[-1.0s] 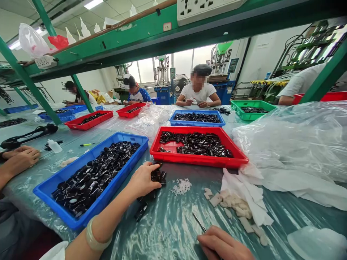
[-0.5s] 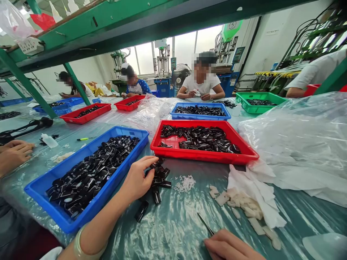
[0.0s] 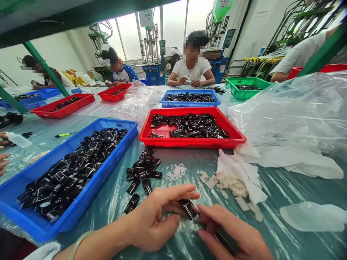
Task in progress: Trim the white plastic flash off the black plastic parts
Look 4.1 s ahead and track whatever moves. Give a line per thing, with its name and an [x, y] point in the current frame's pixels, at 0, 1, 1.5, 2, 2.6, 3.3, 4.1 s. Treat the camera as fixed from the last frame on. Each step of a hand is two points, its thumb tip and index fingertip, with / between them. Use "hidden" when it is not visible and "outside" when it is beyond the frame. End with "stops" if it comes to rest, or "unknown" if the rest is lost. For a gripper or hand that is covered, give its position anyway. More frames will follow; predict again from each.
black plastic part: [189, 209] [203, 231] [199, 230] [195, 225] [195, 230] [194, 235] [194, 238]
translucent squeeze bottle: [313, 217] [313, 217] [313, 217] [313, 217] [234, 210] [212, 211] [213, 215]
left hand: [180, 218]/[197, 186] [199, 251]/outside [209, 238]/[209, 253] [205, 237]/[206, 235] [201, 243]/[207, 247] [202, 244]/outside [201, 246]/outside
right hand: [201, 231]/[196, 214] [202, 217]/[201, 225] [202, 224]/[198, 231] [302, 216]/[328, 195] [238, 204]/[220, 185] [226, 209]/[201, 194] [232, 214]/[202, 201]

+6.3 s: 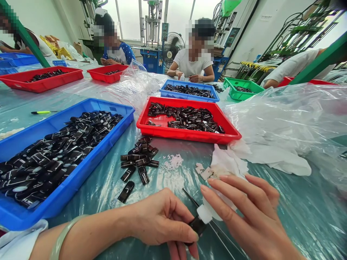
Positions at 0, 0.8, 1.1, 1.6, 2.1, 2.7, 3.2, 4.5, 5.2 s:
black plastic part: [197, 227] [196, 223] [195, 218] [192, 221] [190, 210] [189, 211] [183, 214] [184, 216] [185, 217]
translucent squeeze bottle: [216, 205] [218, 204] [230, 189] [283, 198] [286, 198] stops
left hand: [207, 235]/[198, 253] [208, 231]/[202, 249] [205, 233]/[204, 239] [199, 237]/[204, 223] [196, 227]/[196, 221] [196, 223]/[192, 224] [188, 226]/[198, 230] [190, 228]/[194, 235] [189, 228]/[183, 233]
right hand: [224, 205]/[202, 192] [229, 191]/[207, 190] [224, 187]/[217, 171] [266, 189]/[263, 188] unknown

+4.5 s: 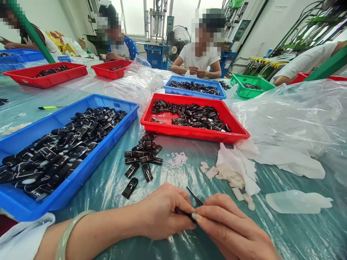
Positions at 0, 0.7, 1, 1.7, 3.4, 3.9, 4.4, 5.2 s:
metal tweezers: [198, 201] [198, 201] [198, 201] [198, 201] [198, 201] [198, 201] [198, 201] [212, 222]
left hand: [194, 227]/[198, 235] [194, 227]/[187, 232] [193, 227]/[179, 230] [194, 228]/[180, 231] [191, 225]/[193, 234] [192, 224]/[187, 235] [192, 226]/[191, 234] [202, 198]/[191, 222]
right hand: [208, 230]/[194, 227] [175, 170]/[178, 170] [179, 172]/[179, 172] [179, 172]/[179, 174] unknown

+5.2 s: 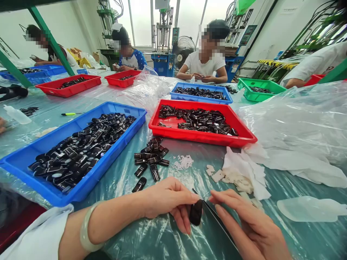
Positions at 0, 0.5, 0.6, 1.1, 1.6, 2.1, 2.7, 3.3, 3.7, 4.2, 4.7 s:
black plastic part: [196, 212] [109, 136] [99, 140] hidden hidden hidden hidden hidden hidden hidden hidden
black plastic part: [139, 186] [139, 186] [139, 186] [143, 183] [197, 207] [205, 211] [202, 205] [203, 211] [210, 214] [217, 231] [218, 237]
metal tweezers: [218, 220] [213, 214] [213, 213] [208, 208] [230, 230] [226, 228] [223, 226] stops
translucent squeeze bottle: [310, 209] [310, 209] [310, 209] [310, 209] [310, 209] [310, 209] [310, 209] [310, 209] [306, 209] [252, 215] [247, 222]
left hand: [207, 195]/[197, 219] [113, 137]/[112, 147] [103, 139]/[100, 149] [135, 187]/[137, 193] [195, 209]/[205, 207] [225, 201]/[208, 200] [218, 206]/[205, 206] [209, 222]/[209, 217] [221, 230]/[213, 222] [225, 249]/[222, 243] [226, 258]/[220, 254]

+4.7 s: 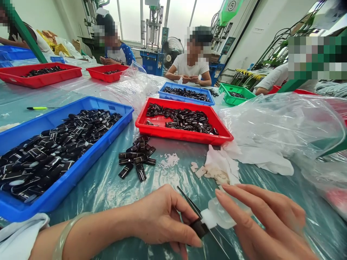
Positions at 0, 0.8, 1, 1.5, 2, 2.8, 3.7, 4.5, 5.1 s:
black plastic part: [199, 229] [199, 234] [199, 236] [200, 239] [198, 238] [199, 238] [199, 241] [200, 241] [195, 222]
translucent squeeze bottle: [224, 212] [224, 221] [226, 223] [227, 226] [225, 224] [224, 222] [222, 225] [239, 216] [277, 204]
left hand: [206, 248]/[201, 245] [206, 254]/[203, 249] [206, 255]/[203, 253] [209, 259]/[208, 259] [206, 258]/[202, 258] [207, 257]/[202, 258] outside/[206, 258] outside/[209, 251] [200, 239]/[199, 230]
right hand: [239, 208]/[218, 196] [247, 229]/[221, 205] [247, 233]/[223, 208] [246, 227]/[222, 213] [249, 245]/[221, 214] [247, 238]/[219, 211] [244, 224]/[219, 211] [246, 214]/[235, 195] [258, 202]/[262, 192]

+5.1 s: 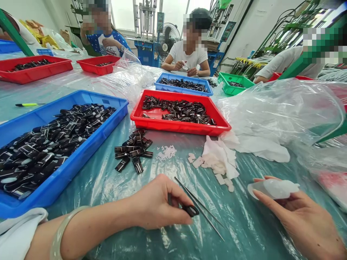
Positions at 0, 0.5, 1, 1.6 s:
black plastic part: [191, 210] [185, 196] [184, 197] [183, 200]
left hand: [195, 225]/[195, 217] [188, 207]/[189, 204] [187, 208]/[192, 203] [185, 210]/[192, 204]
right hand: [254, 188]/[258, 179] [219, 183]/[212, 177] [199, 168]/[194, 169] [200, 171]/[196, 174]

